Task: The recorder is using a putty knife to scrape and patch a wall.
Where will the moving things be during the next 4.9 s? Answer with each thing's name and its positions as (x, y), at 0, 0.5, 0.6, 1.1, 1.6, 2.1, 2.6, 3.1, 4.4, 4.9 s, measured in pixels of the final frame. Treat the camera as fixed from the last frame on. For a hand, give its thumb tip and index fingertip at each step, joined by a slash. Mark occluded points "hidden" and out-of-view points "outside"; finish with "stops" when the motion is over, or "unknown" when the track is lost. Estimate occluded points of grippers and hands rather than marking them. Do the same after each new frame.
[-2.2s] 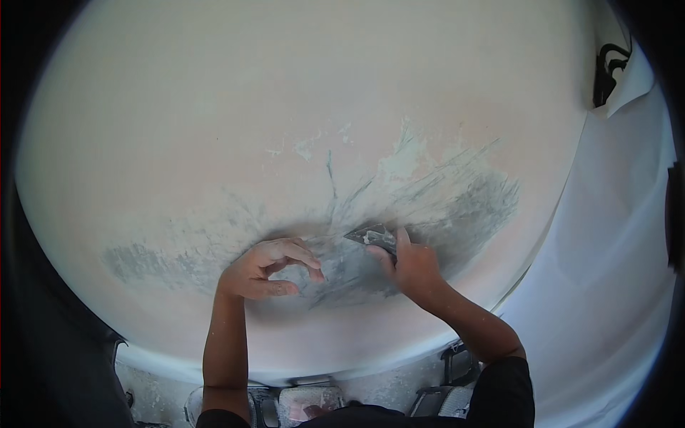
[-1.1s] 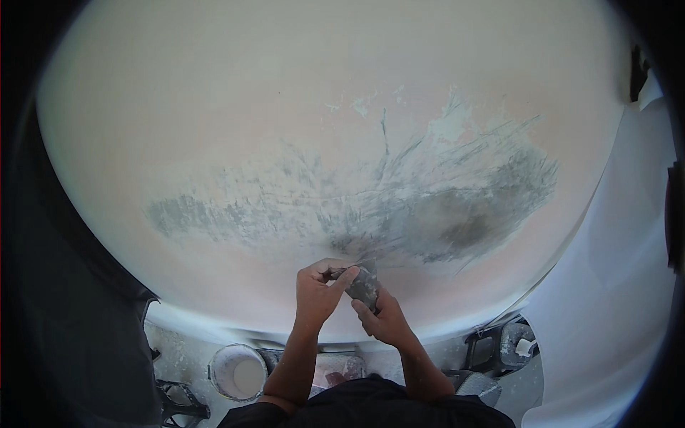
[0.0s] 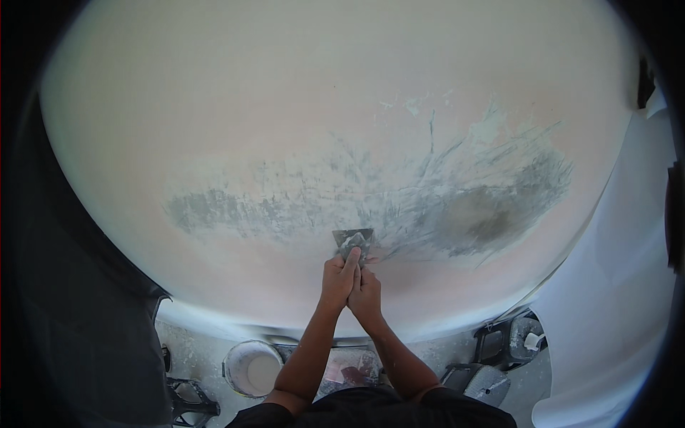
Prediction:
metal putty knife: (354, 246) (355, 250) (357, 251) (357, 240) (354, 239) (355, 242) (351, 229) (358, 231) (372, 276) (366, 279)
left hand: (355, 250)/(370, 260) (357, 253)/(370, 261) (359, 254)/(370, 263) (358, 246)/(370, 257) (356, 242)/(368, 253) (357, 243)/(368, 253) (352, 236)/(362, 248) (360, 236)/(367, 250) (374, 276)/(381, 286) (365, 276)/(373, 290)
right hand: (354, 268)/(351, 275) (356, 273)/(353, 279) (356, 272)/(352, 279) (358, 265)/(356, 274) (356, 262)/(355, 270) (355, 263)/(352, 269) (350, 257)/(346, 262) (357, 258)/(354, 263) (371, 290)/(367, 293) (369, 294)/(366, 299)

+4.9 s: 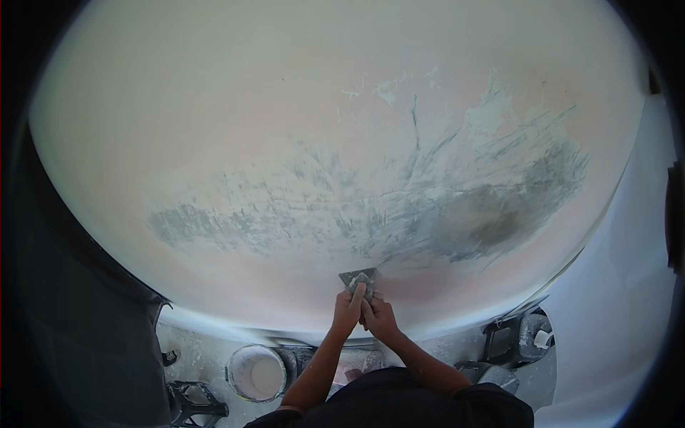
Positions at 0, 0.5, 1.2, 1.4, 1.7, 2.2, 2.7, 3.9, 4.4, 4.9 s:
metal putty knife: (361, 284) (412, 258) (404, 266) (419, 259) (419, 258) (429, 253) (431, 265) (395, 274) (388, 275) (386, 273)
left hand: (358, 282)/(368, 296) (323, 262)/(330, 270) stops
right hand: (364, 300)/(362, 304) (405, 265)/(418, 260) (398, 274)/(412, 282) (409, 266)/(422, 275) (406, 265)/(421, 274) (422, 265)/(433, 270) (423, 266)/(436, 273) (401, 282)/(414, 285) (392, 284)/(406, 291) (385, 283)/(401, 288)

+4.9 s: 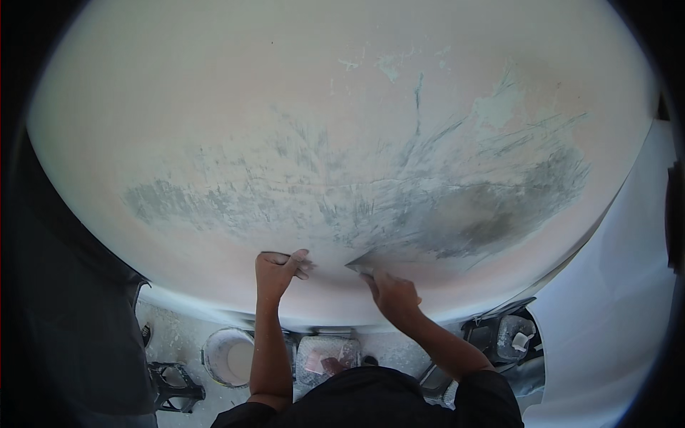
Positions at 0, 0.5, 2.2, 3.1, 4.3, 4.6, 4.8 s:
metal putty knife: (366, 267) (368, 264) (394, 237) (413, 222) (356, 247) (344, 242) (418, 221)
left hand: (305, 252)/(305, 264) (309, 253)/(309, 265) (306, 252)/(308, 262) (260, 256)/(255, 263) (262, 254)/(254, 261) (263, 253)/(255, 260) (270, 251)/(262, 260)
right hand: (365, 277)/(381, 284) (370, 274)/(385, 279) (381, 260)/(396, 268) (383, 257)/(401, 262) (373, 243)/(392, 243) (365, 236)/(385, 235) (372, 234)/(384, 235)

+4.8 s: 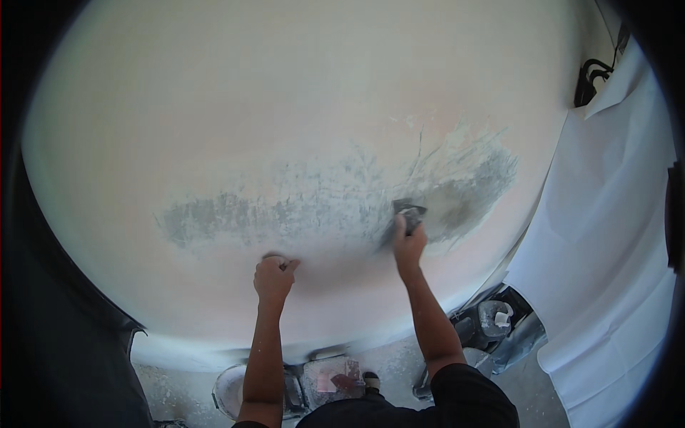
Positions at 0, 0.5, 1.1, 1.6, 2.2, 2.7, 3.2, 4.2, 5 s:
metal putty knife: (409, 215) (402, 233) (381, 253) (395, 236) (400, 241) (358, 327) (329, 349) (332, 408) (354, 328)
left hand: (295, 263)/(287, 273) (296, 264)/(287, 272) (293, 263)/(284, 274) (291, 264)/(285, 275) (287, 269)/(281, 278) (322, 289)/(316, 287) (321, 344)/(319, 339) (332, 398)/(335, 392) (346, 333)/(340, 322)
right hand: (380, 229)/(386, 231) (371, 250)/(381, 252) (370, 258)/(381, 258) (380, 248)/(392, 250) (384, 252)/(394, 257) (356, 337)/(364, 330) (340, 370)/(346, 365) (342, 414)/(341, 419) (353, 337)/(350, 333)

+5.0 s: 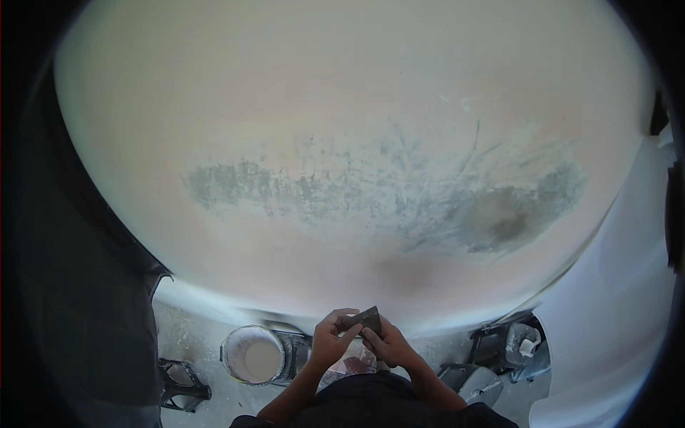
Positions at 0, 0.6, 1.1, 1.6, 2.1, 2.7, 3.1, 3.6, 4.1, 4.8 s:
metal putty knife: (368, 323) (355, 316) (291, 376) (298, 384) (231, 325) (233, 218) (241, 214) (247, 232) (341, 308) (432, 242)
left hand: (358, 327)/(356, 314) (341, 319)/(336, 313) (278, 380)/(277, 368) (286, 388)/(286, 378) (215, 323)/(217, 314) (184, 206)/(180, 204) (185, 210)/(182, 208) (183, 210)/(180, 208) (177, 184)/(176, 181) (171, 71)/(173, 83)
right hand: (364, 332)/(363, 327) (356, 324)/(350, 326) (290, 384)/(292, 382) (295, 391)/(296, 387) (230, 328)/(236, 325) (225, 227)/(238, 228) (232, 225)/(243, 231) (240, 237)/(251, 239) (333, 302)/(338, 306) (419, 239)/(426, 241)

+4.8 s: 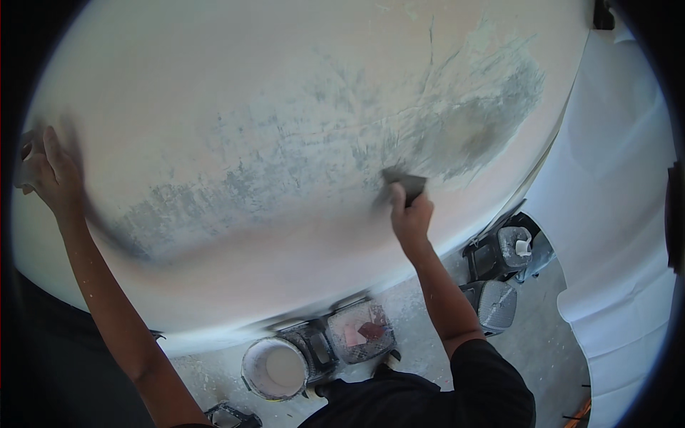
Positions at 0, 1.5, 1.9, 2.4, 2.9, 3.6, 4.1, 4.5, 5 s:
metal putty knife: (406, 185) (369, 205) (408, 174) (400, 181) (407, 176) (361, 207) (363, 205) (397, 181) (401, 175)
left hand: (50, 128)/(60, 140) (58, 119)/(42, 118) unknown
right hand: (390, 188)/(397, 187) (365, 205)/(377, 201) (391, 181)/(400, 182) (382, 187)/(393, 187) (386, 183)/(394, 181) (362, 201)/(375, 199) (361, 204)/(374, 201) (374, 190)/(383, 189) (381, 187)/(391, 184)

